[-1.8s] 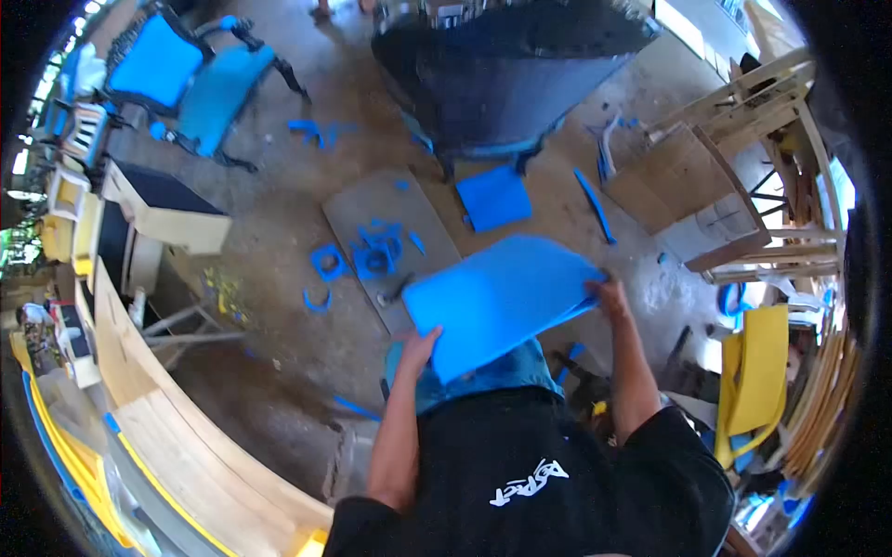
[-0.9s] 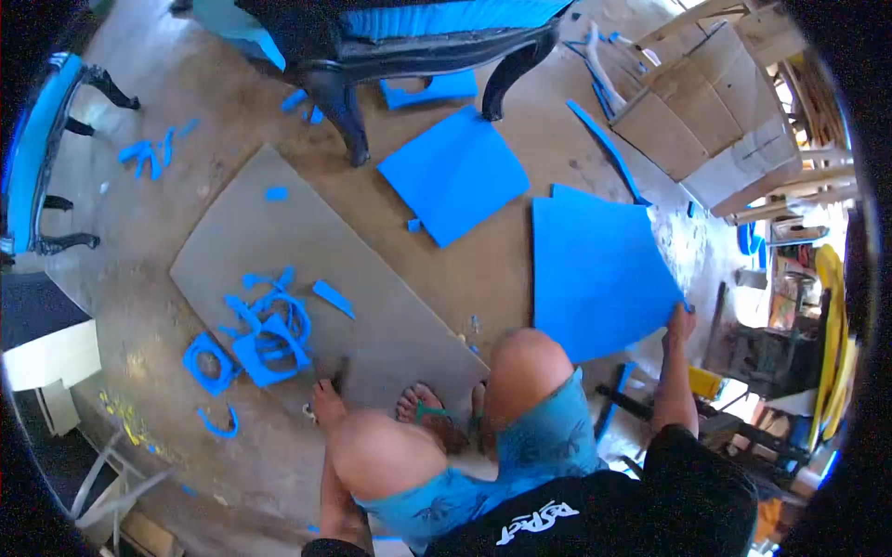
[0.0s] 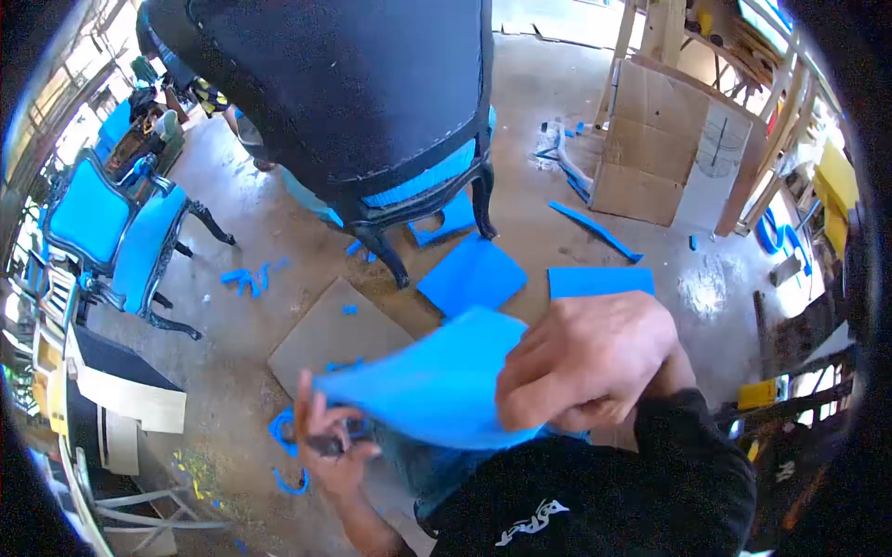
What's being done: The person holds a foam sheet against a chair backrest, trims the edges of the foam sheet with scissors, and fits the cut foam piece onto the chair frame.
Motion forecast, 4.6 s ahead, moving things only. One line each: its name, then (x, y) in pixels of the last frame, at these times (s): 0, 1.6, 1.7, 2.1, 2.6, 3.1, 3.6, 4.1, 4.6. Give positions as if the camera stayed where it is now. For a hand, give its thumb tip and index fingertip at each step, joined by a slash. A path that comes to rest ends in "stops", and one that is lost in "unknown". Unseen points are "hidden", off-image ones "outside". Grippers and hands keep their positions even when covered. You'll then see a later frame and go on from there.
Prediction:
large blue foam sheet: (435, 383) hidden (240, 437) (365, 407) (367, 336) (396, 79) (362, 55) (355, 38) (365, 50)
scissors: (329, 443) hidden hidden (296, 366) (132, 350) (234, 300) (211, 128) (179, 96) (179, 109)

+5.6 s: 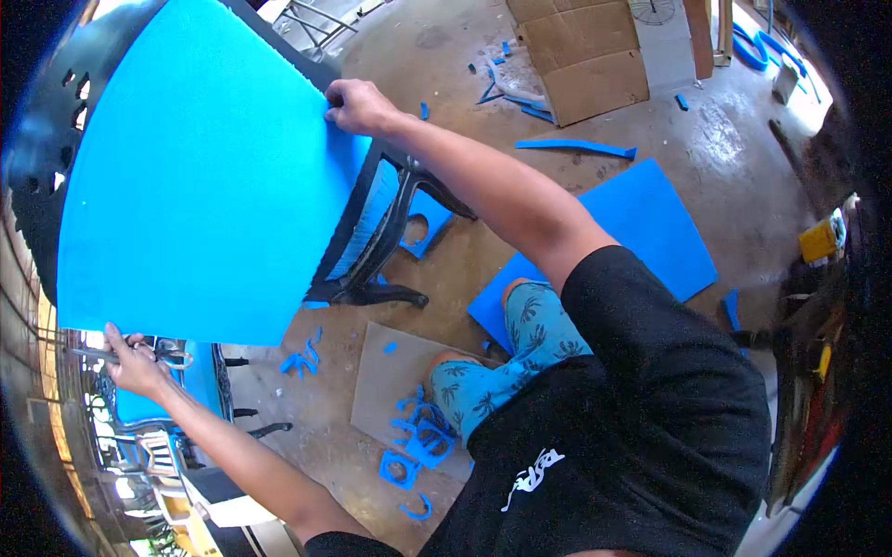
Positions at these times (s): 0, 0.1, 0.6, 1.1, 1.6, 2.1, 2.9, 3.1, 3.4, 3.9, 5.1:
large blue foam sheet: (202, 188) (200, 178) (192, 178) (178, 205) (189, 180) (183, 208) (252, 350) (266, 430) (339, 537) (404, 523) (362, 525)
scissors: (114, 358) (115, 354) (115, 349) (117, 333) (124, 336) (124, 330) (175, 458) (190, 522) (235, 518) (314, 500) hidden
left hand: (107, 326)/(112, 328) (107, 324)/(111, 326) (118, 322)/(122, 324) (116, 313)/(122, 318) (124, 307)/(128, 310) (121, 310)/(131, 317) (181, 444)/(181, 448) (186, 505)/(186, 509) (238, 512)/(232, 512) (323, 499)/(309, 500) (285, 507)/(278, 513)
right hand: (326, 117)/(327, 100) (327, 116)/(329, 101) (327, 112)/(323, 93) (285, 93)/(291, 76) (272, 76)/(288, 48) (271, 63)/(278, 50) (400, 265)/(389, 253) (408, 392)/(403, 386) (530, 449)/(523, 442) (304, 510)/(327, 506) (556, 385)/(551, 374)

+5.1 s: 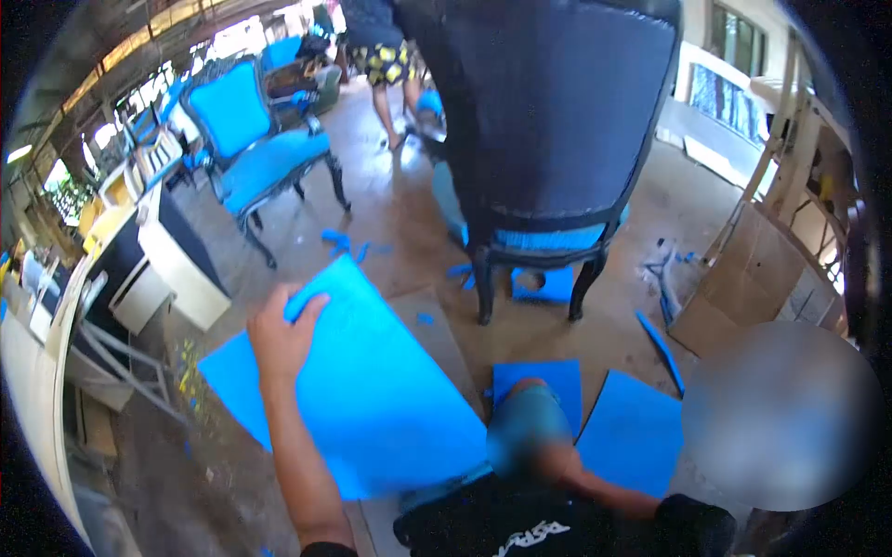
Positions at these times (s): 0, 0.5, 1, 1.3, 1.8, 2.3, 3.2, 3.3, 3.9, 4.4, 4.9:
large blue foam sheet: (362, 390) (394, 380) (369, 399) (363, 399) (368, 396) (366, 389) (371, 387) (372, 388) (380, 391) stops
scissors: hidden hidden (519, 350) (491, 358) (485, 356) (486, 350) (511, 330) (509, 322) (522, 307) (530, 299) (530, 302)
left hand: (323, 298)/(301, 293) (353, 292)/(330, 281) (336, 329)/(313, 311) (342, 336)/(316, 320) (345, 329)/(319, 312) (347, 321)/(323, 306) (367, 318)/(340, 299) (372, 317)/(347, 299) (382, 313)/(357, 293) (389, 316)/(365, 295) (388, 324)/(363, 299)
right hand: (534, 458)/(537, 449) (555, 466)/(561, 462) (543, 422)/(548, 404) (516, 429)/(524, 402) (509, 417)/(518, 394) (508, 411)/(521, 391) (543, 388)/(555, 365) (549, 393)/(560, 361) (568, 359)/(577, 347) (580, 357)/(599, 326) (582, 351)/(595, 333)

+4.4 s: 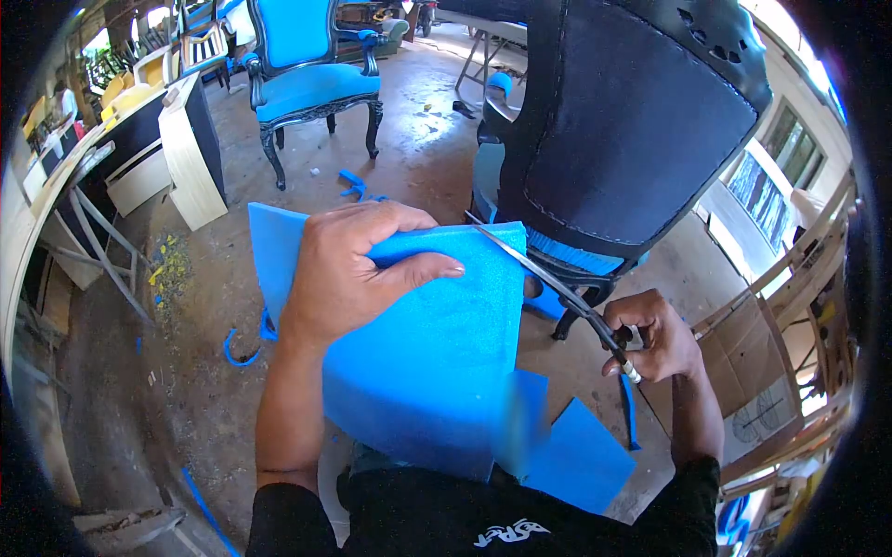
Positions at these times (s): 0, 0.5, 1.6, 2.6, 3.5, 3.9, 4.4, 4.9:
large blue foam sheet: (411, 348) (408, 351) (323, 268) (460, 365) (426, 339) (417, 343) (394, 345) (397, 343)
scissors: (571, 301) (572, 303) (578, 243) (557, 317) (544, 316) (550, 324) (553, 312) (552, 301)
right hand: (602, 371)/(626, 348) (607, 367)/(623, 353) (537, 299)/(532, 296) (559, 411)/(567, 395) (555, 404)/(567, 389) (561, 398)/(576, 380) (567, 387)/(581, 377) (576, 384)/(589, 361)

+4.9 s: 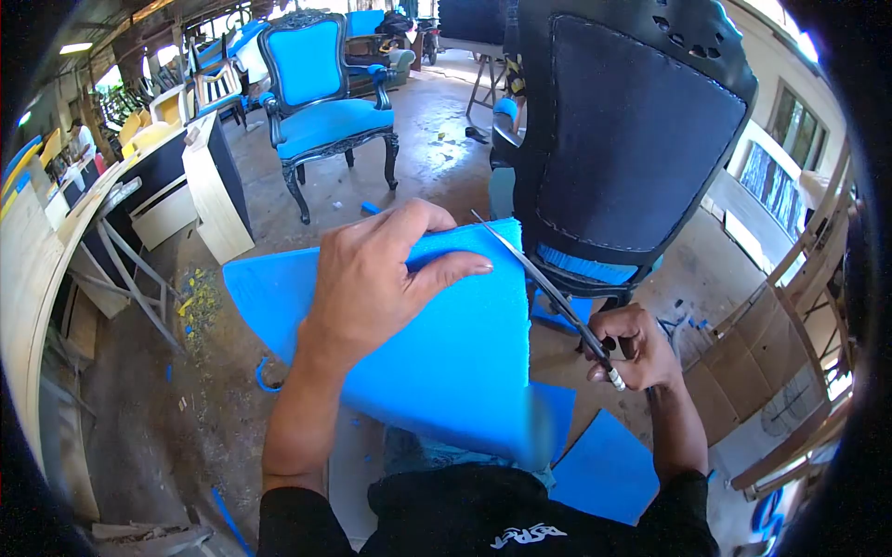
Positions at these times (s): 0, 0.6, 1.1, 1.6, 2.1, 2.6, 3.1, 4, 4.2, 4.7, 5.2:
large blue foam sheet: (425, 341) (428, 346) (444, 345) (461, 345) (401, 348) (390, 304) (451, 275) (429, 271) (418, 280) (526, 248) (646, 148)
scissors: (560, 305) (565, 307) (581, 306) (584, 307) (567, 374) hidden hidden hidden hidden (560, 429) (560, 429)
left hand: (474, 266)/(441, 232) (486, 275)/(452, 221) (503, 292)/(465, 168) (527, 292)/(484, 168) (468, 258)/(466, 198) (457, 210)/(447, 177) (519, 211)/(516, 184) (325, 274)/(320, 267) (298, 290)/(274, 263) (347, 232)/(334, 199) (571, 62)/(559, 59)
right hand: (586, 377)/(598, 357) (593, 367)/(609, 360) (613, 379)/(629, 354) (622, 364)/(637, 354) (570, 386)/(572, 382) (562, 445)/(560, 446) (560, 363)/(557, 361) (586, 262)/(589, 255) (579, 260)/(576, 251) (654, 255)/(651, 239) (754, 178)/(751, 168)

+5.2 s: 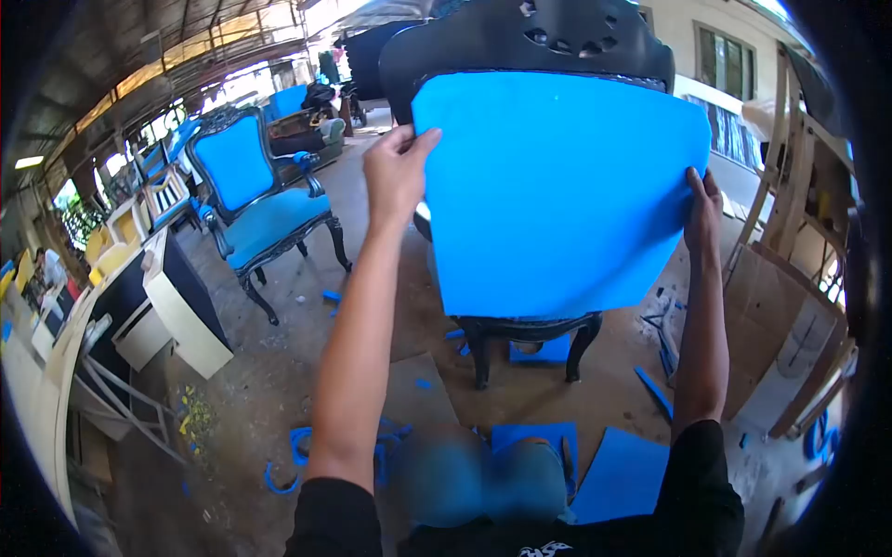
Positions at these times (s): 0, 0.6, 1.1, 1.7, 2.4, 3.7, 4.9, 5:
large blue foam sheet: (555, 195) (548, 175) (582, 171) (553, 175) (526, 172) (589, 148) stops
left hand: (439, 135)/(429, 133) (434, 124)/(425, 125) (431, 121)/(426, 125) (438, 119)/(422, 120) (431, 116)/(419, 122) (421, 129)/(419, 129) (403, 131)/(388, 134) (411, 129)/(398, 130)
right hand: (693, 170)/(687, 156) (665, 146)/(664, 137) (666, 140)/(671, 137) (661, 132)/(662, 129) (662, 130)/(660, 128) (661, 136)/(664, 136) (667, 104)/(674, 98) (666, 103)/(674, 99)

